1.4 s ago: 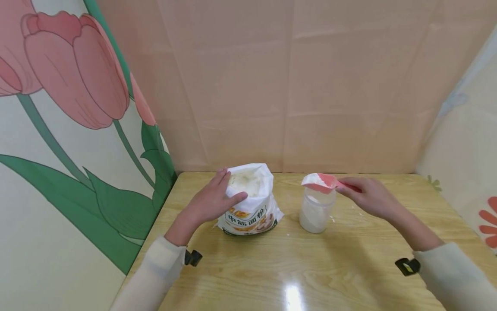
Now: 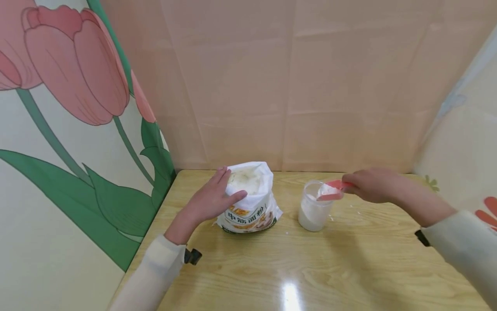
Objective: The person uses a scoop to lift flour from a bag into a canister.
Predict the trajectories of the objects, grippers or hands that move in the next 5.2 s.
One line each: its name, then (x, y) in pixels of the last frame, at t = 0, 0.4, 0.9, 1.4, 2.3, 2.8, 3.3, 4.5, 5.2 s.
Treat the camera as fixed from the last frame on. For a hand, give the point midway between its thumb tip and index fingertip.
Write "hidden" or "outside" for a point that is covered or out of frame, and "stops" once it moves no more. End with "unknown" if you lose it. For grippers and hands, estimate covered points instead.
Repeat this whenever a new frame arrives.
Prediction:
pink plastic scoop: (333, 190) (332, 189) (328, 182) (309, 168) (262, 173) (259, 180) (258, 186) (255, 183) (253, 176)
right hand: (356, 193) (351, 188) (346, 180) (329, 167) (281, 170) (271, 170) (262, 169) (271, 180) (271, 175)

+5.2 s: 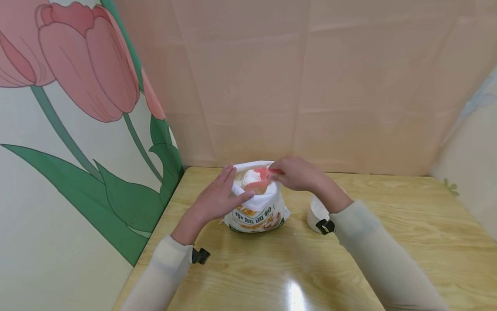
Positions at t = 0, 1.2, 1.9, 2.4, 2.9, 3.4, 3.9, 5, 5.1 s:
pink plastic scoop: (261, 178) (269, 176) (287, 177) (305, 180) (328, 182) (342, 188) (347, 190) (342, 184) (340, 181)
right hand: (279, 178) (287, 179) (307, 183) (327, 187) (349, 189) (365, 197) (371, 197) (364, 184) (363, 180)

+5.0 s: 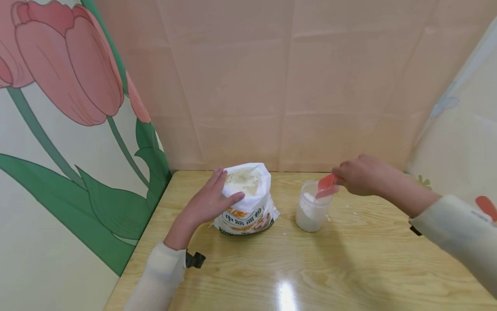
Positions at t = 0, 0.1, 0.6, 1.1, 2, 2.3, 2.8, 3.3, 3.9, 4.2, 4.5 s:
pink plastic scoop: (328, 184) (327, 181) (298, 168) (273, 166) (246, 187) (242, 188) (240, 184) (243, 182) (255, 177) (259, 174) (267, 172)
right hand: (349, 183) (348, 180) (321, 168) (292, 164) (262, 185) (256, 187) (255, 186) (260, 183) (272, 179) (275, 175) (285, 175)

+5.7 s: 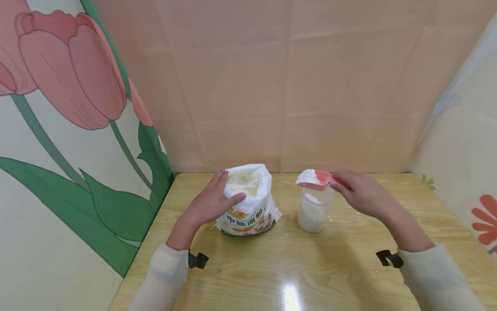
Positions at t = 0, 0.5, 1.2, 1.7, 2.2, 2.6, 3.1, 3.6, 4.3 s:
pink plastic scoop: (320, 180) (338, 188) (333, 187) (332, 182) (318, 176) (293, 164) (261, 167) (249, 175) (236, 178)
right hand: (339, 185) (358, 194) (354, 189) (349, 181) (336, 172) (314, 161) (281, 164) (266, 175) (253, 176)

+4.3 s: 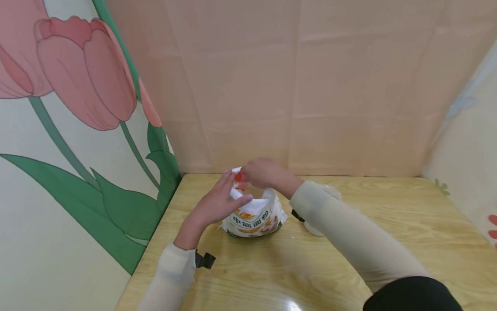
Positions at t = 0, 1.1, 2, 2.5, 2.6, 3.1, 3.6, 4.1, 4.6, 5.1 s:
pink plastic scoop: (241, 180) (243, 184) (261, 179) (285, 175) (293, 176) (325, 184) (339, 192) (340, 190) (340, 189) (344, 186)
right hand: (257, 178) (256, 181) (278, 180) (303, 178) (312, 179) (343, 187) (360, 195) (360, 194) (360, 189) (366, 189)

